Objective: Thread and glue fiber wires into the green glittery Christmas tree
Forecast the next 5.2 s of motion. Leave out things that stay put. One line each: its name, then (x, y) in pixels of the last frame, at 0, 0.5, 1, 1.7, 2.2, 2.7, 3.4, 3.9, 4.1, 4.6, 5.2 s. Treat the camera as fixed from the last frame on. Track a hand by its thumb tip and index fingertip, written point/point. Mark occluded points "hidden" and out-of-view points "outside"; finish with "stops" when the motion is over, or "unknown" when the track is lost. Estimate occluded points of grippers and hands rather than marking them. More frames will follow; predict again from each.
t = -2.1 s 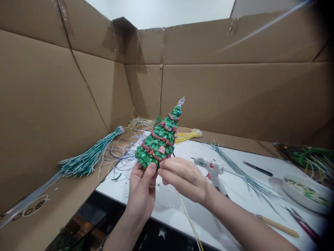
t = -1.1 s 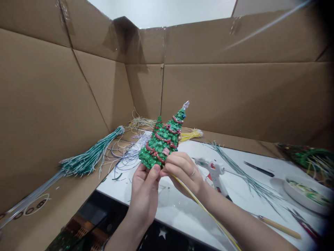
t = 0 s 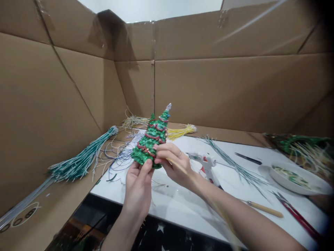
green glittery Christmas tree with star topper: (153, 142) (144, 137) (174, 151) (181, 158) (183, 160) (181, 158) stops
wooden-handled awl: (262, 208) (262, 208) (254, 204) hidden hidden (202, 173) (207, 173) (205, 175) (206, 173) (207, 171) (200, 170)
yellow fiber wire: (205, 195) (160, 167) hidden hidden hidden hidden hidden hidden hidden hidden hidden
left hand: (151, 158)/(147, 149) (138, 151)/(135, 148) (167, 165)/(164, 156) (176, 169)/(172, 163) (180, 173)/(175, 167) stops
right hand: (158, 158)/(156, 160) (181, 179)/(177, 163) (246, 199)/(244, 196) (215, 199)/(209, 194) (197, 187)/(186, 183) (190, 168)/(184, 177) (201, 169)/(189, 175) (196, 171)/(188, 176) (198, 169)/(189, 176) (201, 167)/(189, 174) (187, 165)/(184, 174)

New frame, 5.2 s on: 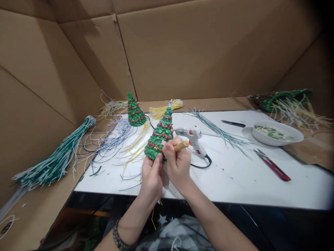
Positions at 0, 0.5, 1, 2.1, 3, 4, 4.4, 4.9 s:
wooden-handled awl: (178, 147) (178, 146) (174, 135) (161, 163) (176, 145) (166, 156) (176, 146) (174, 146)
left hand: (163, 152)/(160, 145) (159, 151)/(159, 148) (156, 148)/(157, 145) (152, 154)/(159, 154) (155, 148)/(159, 149) (155, 150)/(159, 152) stops
right hand: (167, 143)/(166, 153) (166, 147)/(163, 157) (168, 130)/(171, 150) (147, 158)/(161, 169) (164, 137)/(168, 155) (152, 153)/(163, 164) (168, 140)/(167, 155) (163, 140)/(166, 155)

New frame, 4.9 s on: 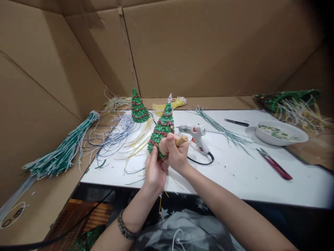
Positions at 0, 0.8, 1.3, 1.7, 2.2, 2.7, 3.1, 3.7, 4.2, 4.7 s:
wooden-handled awl: (178, 142) (161, 166) (179, 143) (179, 146) (171, 151) (177, 146) (179, 155) (178, 160) (173, 161) (168, 161)
left hand: (157, 145)/(162, 146) (156, 147)/(158, 153) (157, 144)/(161, 146) (157, 144)/(162, 145) (157, 144)/(160, 148) (157, 144)/(162, 142) (159, 143)/(161, 143) (160, 144)/(162, 146) (160, 145)/(161, 148) (158, 146)/(162, 149)
right hand: (168, 135)/(170, 150) (147, 162)/(161, 165) (169, 136)/(170, 152) (168, 139)/(169, 154) (159, 144)/(167, 155) (167, 137)/(172, 153) (169, 146)/(173, 158) (166, 152)/(171, 161) (158, 150)/(167, 160) (157, 148)/(165, 159)

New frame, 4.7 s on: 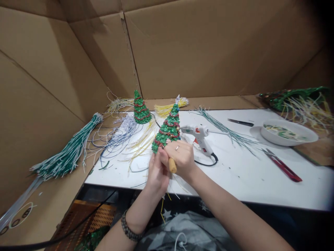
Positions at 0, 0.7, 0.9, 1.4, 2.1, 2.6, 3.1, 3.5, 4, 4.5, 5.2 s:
green glittery Christmas tree with star topper: (169, 131) (168, 132) (168, 132) (167, 130) (162, 141) (165, 143) (167, 143) (166, 144) (167, 144) (165, 146) (165, 147)
wooden-handled awl: (171, 162) (173, 166) (174, 165) (169, 132) (177, 120) (179, 117) (181, 118) (181, 116) (187, 122) (186, 125) (182, 125)
left hand: (160, 147)/(165, 151) (160, 146)/(163, 152) (160, 147)/(164, 152) (165, 144)/(165, 144) (158, 146)/(162, 145) (177, 156)/(164, 135) (179, 157)/(166, 135) (179, 157)/(165, 136) (175, 155)/(166, 137) (175, 157)/(163, 138) (171, 157)/(161, 139)
right hand: (160, 150)/(168, 160) (161, 153)/(167, 161) (161, 152)/(168, 160) (157, 131)/(166, 145) (190, 99)/(175, 121) (183, 101)/(177, 120) (184, 104)/(179, 123) (177, 110)/(177, 129) (176, 117)/(180, 134) (198, 113)/(183, 137) (194, 105)/(181, 127)

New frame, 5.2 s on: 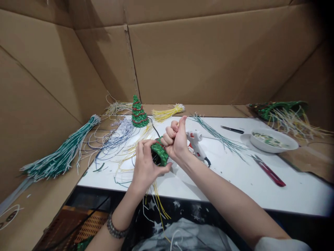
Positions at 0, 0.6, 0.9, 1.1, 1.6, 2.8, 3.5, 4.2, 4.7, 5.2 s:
wooden-handled awl: (176, 130) (175, 131) (178, 130) (180, 129) (180, 129) (181, 128) (182, 126) (185, 132) stops
left hand: (166, 160)/(157, 142) (166, 161)/(159, 142) (167, 162)/(158, 141) (173, 166)/(157, 137) (160, 152)/(159, 156) (162, 152)/(159, 155) (162, 152)/(159, 155) (163, 152)/(158, 155) (162, 153)/(160, 153) (160, 152)/(157, 157)
right hand: (188, 112)/(176, 132) (182, 117)/(175, 137) (189, 114)/(178, 135) (189, 114)/(179, 135) (185, 115)/(178, 135) (186, 115)/(177, 134) (182, 116)/(176, 135) (184, 126)/(176, 142) (190, 125)/(182, 143) (188, 122)/(179, 142)

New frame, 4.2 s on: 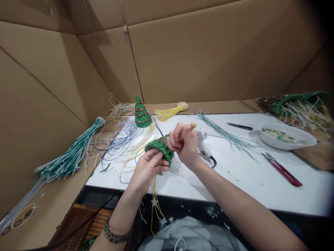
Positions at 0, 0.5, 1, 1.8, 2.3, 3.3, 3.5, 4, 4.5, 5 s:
wooden-handled awl: (188, 130) (191, 133) (190, 132) (189, 130) (187, 131) (189, 139) (192, 131) (181, 132) (187, 131) (186, 132)
left hand: (167, 151)/(162, 154) (166, 152)/(163, 153) (164, 151)/(161, 157) (171, 160)/(162, 141) stops
right hand: (187, 124)/(179, 141) (193, 123)/(186, 142) (191, 120)/(182, 141) (193, 115)/(183, 139) (187, 117)/(181, 141) (189, 126)/(181, 146) (197, 116)/(184, 139) (189, 114)/(178, 138) (204, 114)/(187, 141) (193, 118)/(187, 141)

